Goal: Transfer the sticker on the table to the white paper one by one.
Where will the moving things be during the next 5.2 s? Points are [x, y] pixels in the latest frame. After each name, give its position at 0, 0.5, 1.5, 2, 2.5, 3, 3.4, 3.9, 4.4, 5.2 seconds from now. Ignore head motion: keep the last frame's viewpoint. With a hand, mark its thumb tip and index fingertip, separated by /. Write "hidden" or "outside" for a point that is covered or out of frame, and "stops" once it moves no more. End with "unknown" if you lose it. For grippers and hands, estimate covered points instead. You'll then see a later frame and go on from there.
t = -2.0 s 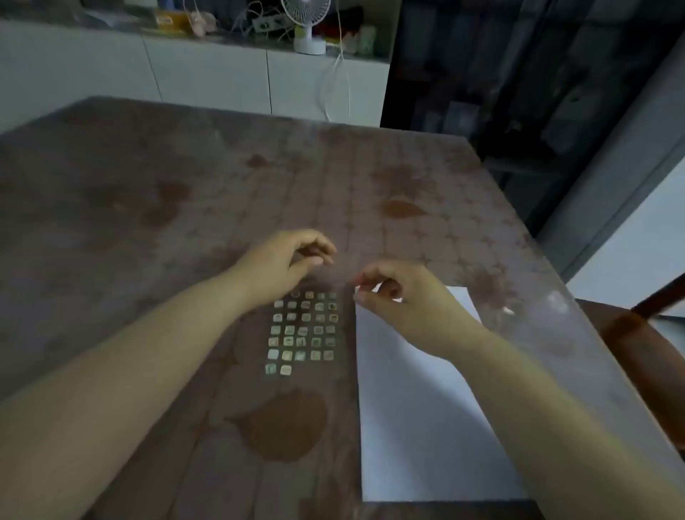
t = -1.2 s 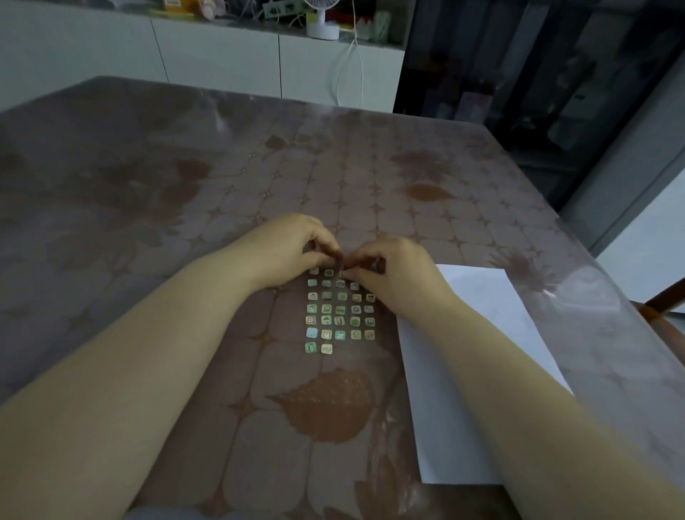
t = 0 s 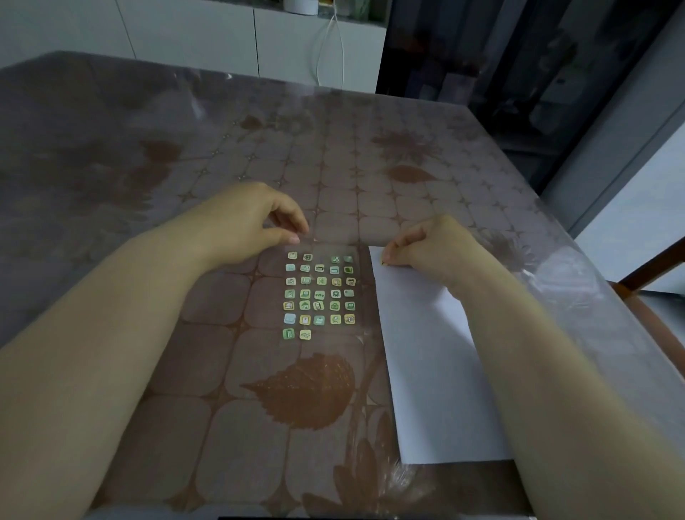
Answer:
small pale cream square sticker: [292, 255] [292, 255] [292, 253] [385, 198] [397, 260] [396, 261] [395, 261] hidden hidden [394, 262]
small dark green square sticker: [307, 257] [307, 257] [307, 257] [307, 257] [307, 257] [307, 257] [307, 257] [307, 257] [307, 255] [409, 262]
left hand: [300, 238]/[310, 234] [294, 251]/[303, 250] [288, 257]/[292, 249] [293, 258]/[298, 252] [308, 239]/[311, 237] [308, 242]/[312, 241] [312, 249]/[317, 247] [292, 248]/[306, 246] [300, 258]/[309, 251] [309, 248]/[322, 239]
right hand: [382, 260]/[383, 257] [383, 257]/[390, 242] [291, 250]/[290, 246] [379, 193]/[384, 199] [397, 256]/[409, 260] [395, 258]/[412, 259] [393, 258]/[404, 252] [323, 247]/[313, 246] [306, 248]/[301, 250] [410, 256]/[421, 261]

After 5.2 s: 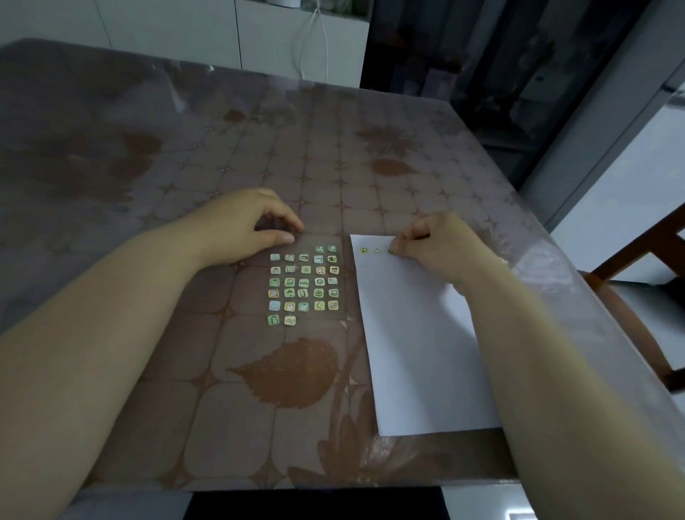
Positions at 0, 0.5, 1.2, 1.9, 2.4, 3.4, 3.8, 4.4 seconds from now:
small green square sticker: [319, 249] [319, 249] [319, 249] [319, 249] [316, 248] [405, 249] stops
left hand: [293, 238]/[306, 230] [295, 237]/[306, 230] [294, 238]/[307, 231] [305, 243]/[318, 240] stops
right hand: [392, 246]/[403, 251] [392, 241]/[391, 246] [390, 243]/[398, 231] [377, 233]/[379, 235] [318, 243]/[316, 239] [401, 244]/[406, 251] [400, 243]/[405, 244] [404, 242]/[407, 243]

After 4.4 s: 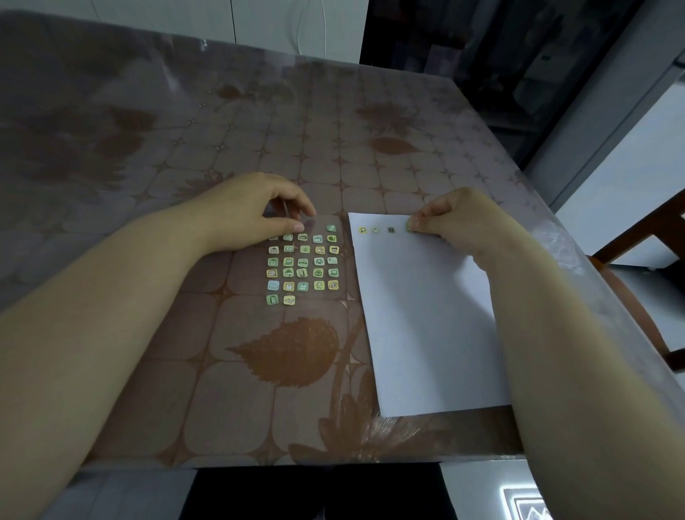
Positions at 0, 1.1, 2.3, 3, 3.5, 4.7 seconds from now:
small green square sticker: [331, 228] [332, 227] [424, 230] [423, 231] hidden [423, 231]
small yellow-green sticker with dark motif: [332, 238] [332, 238] [332, 238] [332, 238] [332, 238] [450, 208]
left hand: [305, 227]/[318, 217] [303, 214]/[316, 215] [303, 218]/[319, 218] [303, 219]/[318, 217] [289, 217]/[310, 202] [307, 219]/[319, 220]
right hand: [405, 221]/[409, 222] [334, 211]/[331, 208] [419, 223]/[422, 222] [416, 225]/[428, 223] [368, 204]/[370, 208] [446, 198]/[445, 204]

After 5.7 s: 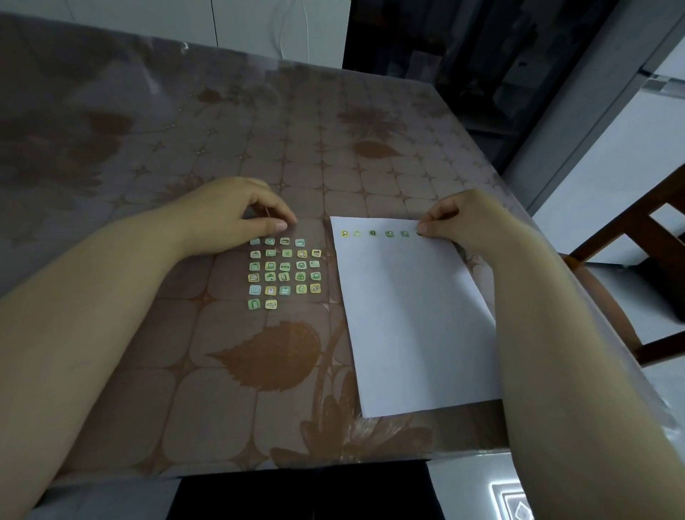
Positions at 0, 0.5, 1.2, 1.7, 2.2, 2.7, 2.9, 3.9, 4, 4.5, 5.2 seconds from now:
small pale blue square sticker: [300, 242] [300, 242] [298, 242] [349, 239] [347, 249] [347, 249] [346, 249] hidden hidden [345, 251] [345, 251]
small olive patterned square sticker: [285, 241] [285, 241] [285, 241] [285, 241] [285, 241] [285, 241] [285, 241] [283, 240] [283, 240] [364, 247] [361, 249]
left hand: [286, 225]/[299, 222] [280, 225]/[296, 222] [279, 222]/[297, 215] [283, 225]/[296, 217] [284, 225]/[297, 217] [282, 226]/[295, 218] [282, 226]/[295, 217] [275, 226]/[295, 209] stops
right hand: [417, 228]/[418, 226] [411, 208]/[414, 204] [291, 235]/[294, 238] [349, 231]/[349, 239] [343, 239]/[343, 245] [341, 241]/[344, 241] [341, 241]/[344, 243] [278, 236]/[279, 234] [285, 227]/[284, 227] [359, 240]/[360, 238] [358, 247]/[363, 240]

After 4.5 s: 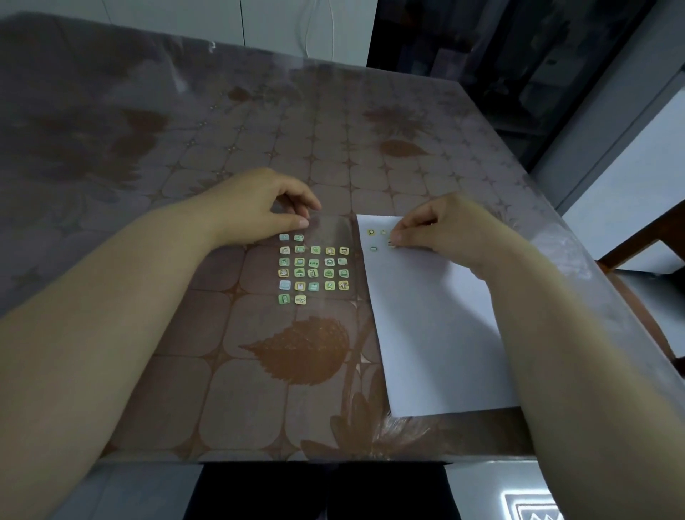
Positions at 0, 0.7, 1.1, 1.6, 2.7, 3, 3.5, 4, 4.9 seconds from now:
small light green square sticker: [299, 238] [299, 238] [299, 238] [299, 238] [299, 236] [355, 184] [402, 247] [401, 247] hidden
left hand: [308, 223]/[322, 209] [309, 223]/[324, 208] [297, 210]/[321, 202] [285, 219]/[316, 190] [290, 223]/[317, 203] [294, 224]/[316, 201] [297, 226]/[319, 206] [298, 224]/[318, 205] [286, 220]/[311, 200]
right hand: [387, 238]/[388, 236] [385, 246]/[390, 239] [366, 237]/[375, 230] [301, 230]/[299, 225] [299, 227]/[299, 227] [350, 178]/[352, 191] [399, 243]/[401, 249] [396, 243]/[398, 243] [328, 238]/[327, 239]

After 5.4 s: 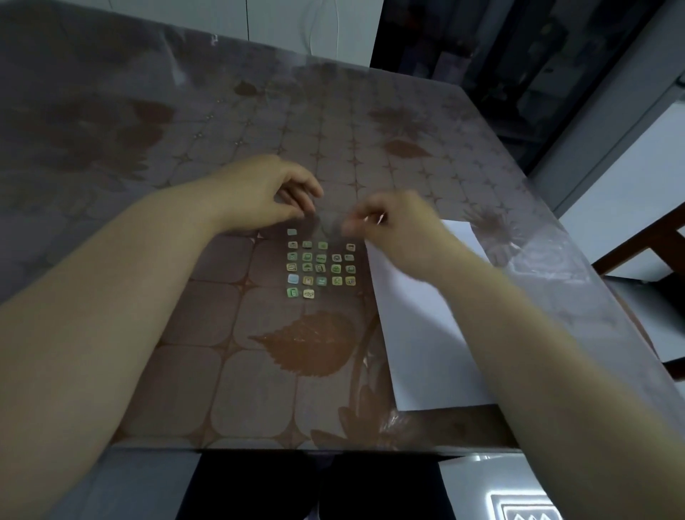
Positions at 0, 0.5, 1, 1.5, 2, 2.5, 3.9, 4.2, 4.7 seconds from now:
small peach square sticker: [346, 228] [426, 241] [422, 244] [422, 245] [422, 245] [422, 246] [422, 246] hidden hidden
small yellow sticker with brown motif: [350, 247] [350, 247] [350, 247] [350, 247] [350, 245] [454, 228] [436, 246] hidden hidden
left hand: [300, 214]/[323, 197] [304, 215]/[324, 199] [303, 217]/[324, 200] [304, 220]/[323, 201] [313, 224]/[326, 204] [314, 225]/[328, 206] [302, 217]/[317, 199] [297, 207]/[310, 187] [308, 218]/[326, 206]
right hand: [342, 222]/[346, 226] [424, 234]/[421, 237] [416, 239]/[428, 232] [383, 229]/[390, 230] [347, 240]/[348, 240] [451, 222]/[449, 231] [430, 213]/[437, 205] [336, 231]/[335, 231] [317, 241]/[322, 243]

